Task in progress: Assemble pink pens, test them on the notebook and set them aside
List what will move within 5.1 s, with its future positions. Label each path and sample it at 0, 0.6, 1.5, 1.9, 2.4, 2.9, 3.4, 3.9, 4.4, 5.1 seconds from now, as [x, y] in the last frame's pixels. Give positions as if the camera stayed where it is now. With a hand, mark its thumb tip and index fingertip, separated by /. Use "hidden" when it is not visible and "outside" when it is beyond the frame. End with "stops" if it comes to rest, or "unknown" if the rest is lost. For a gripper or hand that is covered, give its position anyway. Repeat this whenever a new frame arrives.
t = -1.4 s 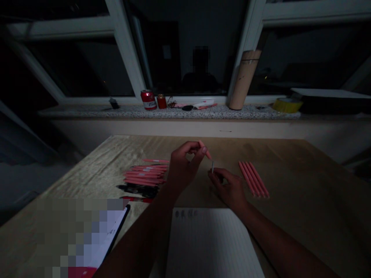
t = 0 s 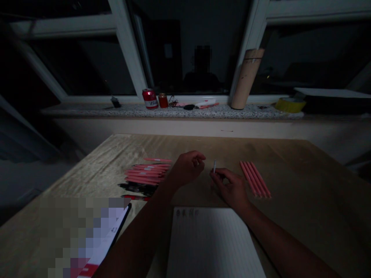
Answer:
left hand: [203, 163]/[204, 161] [216, 167]/[216, 168] [216, 165]/[214, 167] [216, 165]/[214, 167] [216, 166]/[215, 168] [217, 165]/[216, 167] [213, 157]/[212, 159] [191, 169]/[188, 171] [189, 171]/[186, 170] [209, 168]/[209, 167]

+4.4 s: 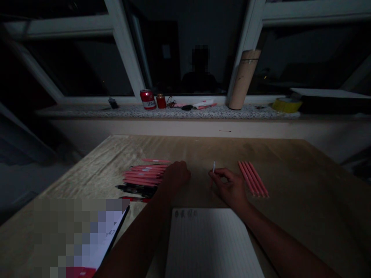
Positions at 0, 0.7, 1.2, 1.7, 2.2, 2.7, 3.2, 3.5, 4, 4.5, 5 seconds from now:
white pen refill: [214, 168] [214, 168] [213, 167] [213, 166] [212, 165] [211, 163] [204, 157] [195, 167] [190, 173] stops
left hand: [187, 171]/[184, 171] [207, 169]/[207, 168] [212, 172]/[211, 171] [213, 171]/[211, 172] [212, 170]/[211, 170] [211, 164]/[209, 165] [203, 155]/[202, 158] [195, 162]/[192, 168] [191, 169]/[189, 172] [191, 171]/[186, 172] [192, 168]/[188, 170]

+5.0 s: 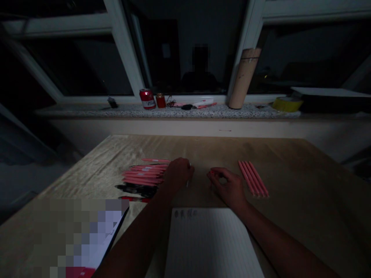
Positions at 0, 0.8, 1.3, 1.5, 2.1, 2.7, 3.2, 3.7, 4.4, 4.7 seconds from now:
pink pen barrel: [210, 176] [208, 176] [210, 174] [211, 172] [212, 170] [212, 170] [215, 167] [214, 166] [202, 182] [201, 183]
left hand: [192, 167]/[188, 170] [207, 170]/[205, 171] [203, 162]/[200, 166] [201, 161]/[200, 168] [207, 169]/[212, 173] [207, 167]/[212, 172] [203, 167]/[208, 170] [196, 160]/[197, 161] [191, 157]/[192, 153] [199, 164]/[200, 161]
right hand: [211, 175]/[211, 172] [208, 179]/[207, 175] [211, 177]/[209, 173] [213, 176]/[213, 171] [214, 173]/[217, 167] [216, 173]/[218, 164] [220, 172]/[222, 161] [220, 171]/[220, 166] [208, 184]/[205, 184] [211, 178]/[209, 177]

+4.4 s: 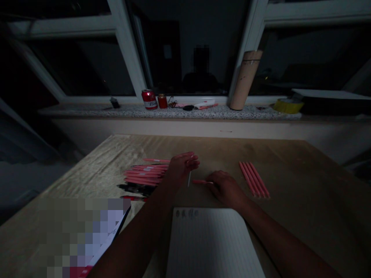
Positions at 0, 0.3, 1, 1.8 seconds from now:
left hand: [192, 157]/[193, 154] [201, 164]/[202, 161] [211, 178]/[211, 173] [207, 172]/[205, 176]
right hand: [209, 185]/[206, 184] [212, 178]/[210, 177] [210, 182]/[205, 180] [215, 176]/[212, 175]

